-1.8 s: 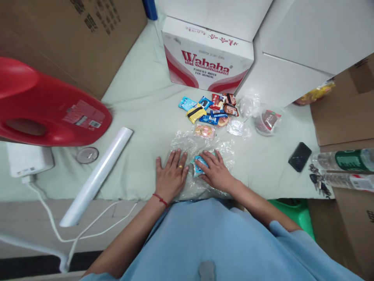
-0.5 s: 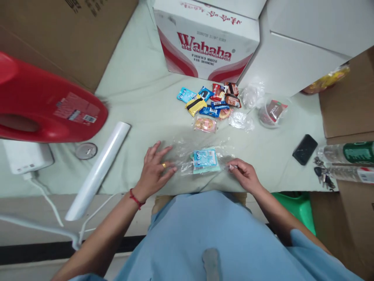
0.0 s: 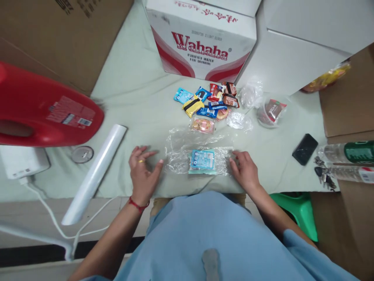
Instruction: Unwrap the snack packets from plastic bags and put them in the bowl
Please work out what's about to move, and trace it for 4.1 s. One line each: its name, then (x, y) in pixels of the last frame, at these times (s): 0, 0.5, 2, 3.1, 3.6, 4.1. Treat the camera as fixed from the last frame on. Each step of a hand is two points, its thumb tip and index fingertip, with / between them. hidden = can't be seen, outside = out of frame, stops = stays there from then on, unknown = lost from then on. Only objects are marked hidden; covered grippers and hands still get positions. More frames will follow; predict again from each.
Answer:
teal and light blue snack packet bundle: (202, 162) (201, 156) (198, 160) (201, 160) (191, 159) (187, 161)
clear plastic wrap sheet: (199, 154) (201, 149) (192, 161) (211, 166) (192, 160) (187, 162)
left hand: (162, 159)/(156, 154) (189, 175)/(201, 166) (173, 154)/(174, 154) (203, 176)/(211, 168) (200, 178)/(207, 171) (180, 184)/(189, 183)
right hand: (233, 159)/(232, 153) (201, 168)/(194, 165) (200, 173)/(189, 170) (225, 166)/(226, 158) (196, 152)/(195, 155) (186, 166)/(189, 158)

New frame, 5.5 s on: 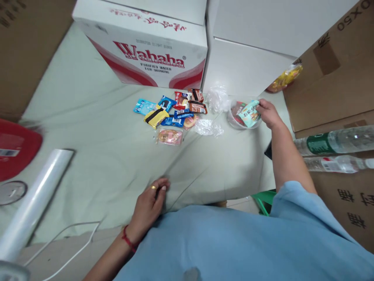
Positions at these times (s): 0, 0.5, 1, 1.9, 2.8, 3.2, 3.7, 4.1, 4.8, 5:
clear plastic wrap sheet: (208, 128) (208, 128) (203, 128) (179, 166) (179, 167) (170, 171) (172, 186) (174, 181) (170, 172) (163, 175)
left hand: (166, 187)/(168, 181) (167, 188)/(170, 183) (165, 190)/(170, 186) (161, 164)/(159, 167) (162, 169)/(166, 169) (147, 166)/(153, 170) (145, 177)/(143, 172) (146, 174)/(146, 176) (140, 160)/(139, 163) (126, 149)/(126, 152)
right hand: (257, 105)/(254, 107) (252, 111)/(249, 105) (213, 131)/(211, 128) (191, 161)/(195, 159) (198, 159)/(200, 158) (186, 174)/(189, 157) (201, 162)/(203, 163) (200, 163)/(200, 156) (192, 185)/(182, 191) (195, 195)/(184, 197)

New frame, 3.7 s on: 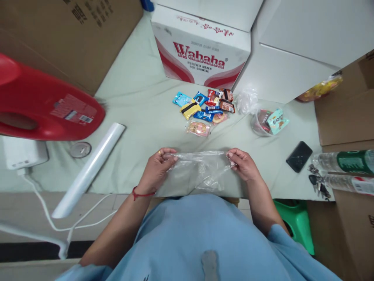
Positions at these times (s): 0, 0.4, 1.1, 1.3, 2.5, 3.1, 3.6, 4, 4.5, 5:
clear plastic wrap sheet: (200, 169) (202, 166) (200, 157) (191, 159) stops
light blue snack packet: (182, 100) (182, 100) (182, 100) (182, 100) (182, 100) (180, 102) (231, 73) (232, 119) (217, 89) (212, 111)
red and white snack packet: (213, 96) (213, 96) (213, 96) (213, 96) (213, 96) (213, 96) (213, 96) (213, 96) (213, 95) (207, 120)
left hand: (180, 156)/(176, 153) (180, 155)/(177, 157) (175, 142)/(173, 145) (164, 132)/(163, 135) (174, 160)/(175, 145) stops
right hand: (228, 153)/(227, 156) (228, 154)/(227, 149) (217, 172)/(208, 176) (215, 184)/(206, 183) (213, 119)/(212, 118) (182, 111)/(185, 97) (230, 72)/(228, 72) (233, 125)/(232, 120) (215, 89)/(221, 87) unknown

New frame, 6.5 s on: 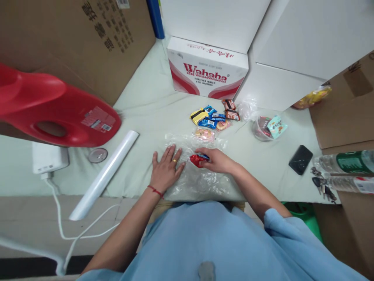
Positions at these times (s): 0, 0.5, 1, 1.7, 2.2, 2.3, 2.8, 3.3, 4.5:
clear plastic wrap sheet: (199, 167) (199, 167) (199, 167) (199, 167) (199, 167) (199, 167) (199, 167) (199, 167) (192, 152)
light blue snack packet: (203, 157) (198, 153) (196, 160) (185, 162) (192, 159) (191, 160) (193, 159) stops
red and white snack packet: (197, 160) (191, 152) (189, 159) hidden hidden hidden hidden hidden hidden
left hand: (183, 163)/(182, 149) (184, 163)/(178, 146) (183, 163)/(178, 146) (180, 164)/(179, 147) (182, 163)/(179, 147) (182, 162)/(179, 147) (182, 163)/(178, 147) (169, 171)/(173, 156) (147, 157)/(150, 153)
right hand: (199, 162)/(192, 152) (196, 158)/(194, 144) (199, 161)/(189, 152) (184, 174)/(178, 153) (194, 169)/(188, 153) (194, 169)/(188, 154) (197, 166)/(187, 153) (201, 170)/(196, 154) (208, 151)/(202, 148)

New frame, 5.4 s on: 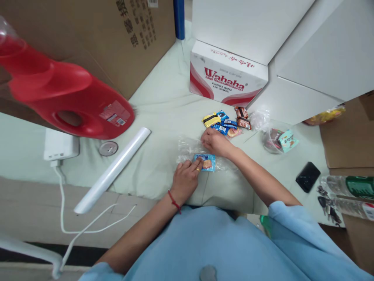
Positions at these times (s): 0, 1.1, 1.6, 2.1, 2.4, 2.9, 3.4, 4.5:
clear plastic wrap sheet: (202, 155) (204, 163) (203, 163) (212, 161) (210, 162) (193, 164) (207, 153) (272, 137)
light blue snack packet: (205, 162) (202, 163) (201, 163) (205, 160) (204, 160) (193, 164) (207, 154) hidden
red and white snack packet: hidden hidden hidden hidden hidden hidden (204, 150) (273, 137)
left hand: (196, 171)/(206, 162) (164, 158)/(168, 160) (185, 164)/(184, 164) (205, 172)/(209, 163) (205, 177)/(210, 163) (199, 187)/(206, 176) (190, 182)/(194, 179) (198, 180)/(202, 175)
right hand: (203, 145)/(201, 145) (207, 172)/(196, 173) (206, 172)/(194, 173) (218, 176)/(210, 175) (227, 164)/(228, 161) (193, 159)/(193, 157) (210, 157)/(206, 149) (276, 129)/(274, 129)

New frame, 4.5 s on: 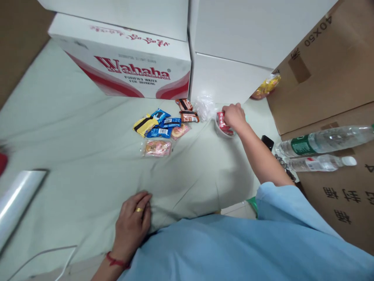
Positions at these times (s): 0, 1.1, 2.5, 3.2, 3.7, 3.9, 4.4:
clear plastic wrap sheet: (205, 107) (208, 107) (176, 168) (177, 178) (173, 173) (172, 175) (180, 179)
left hand: (148, 205)/(152, 196) (145, 205)/(151, 199) (158, 181)/(153, 175) (155, 175)/(156, 178) (154, 177)/(152, 179) (149, 177)/(148, 179) (137, 173)/(137, 177)
right hand: (226, 114)/(224, 114) (209, 109)/(207, 110) (193, 168)/(196, 164) (194, 166)/(198, 164) (191, 163)/(190, 160) (193, 162)/(190, 161) (216, 173)/(213, 170)

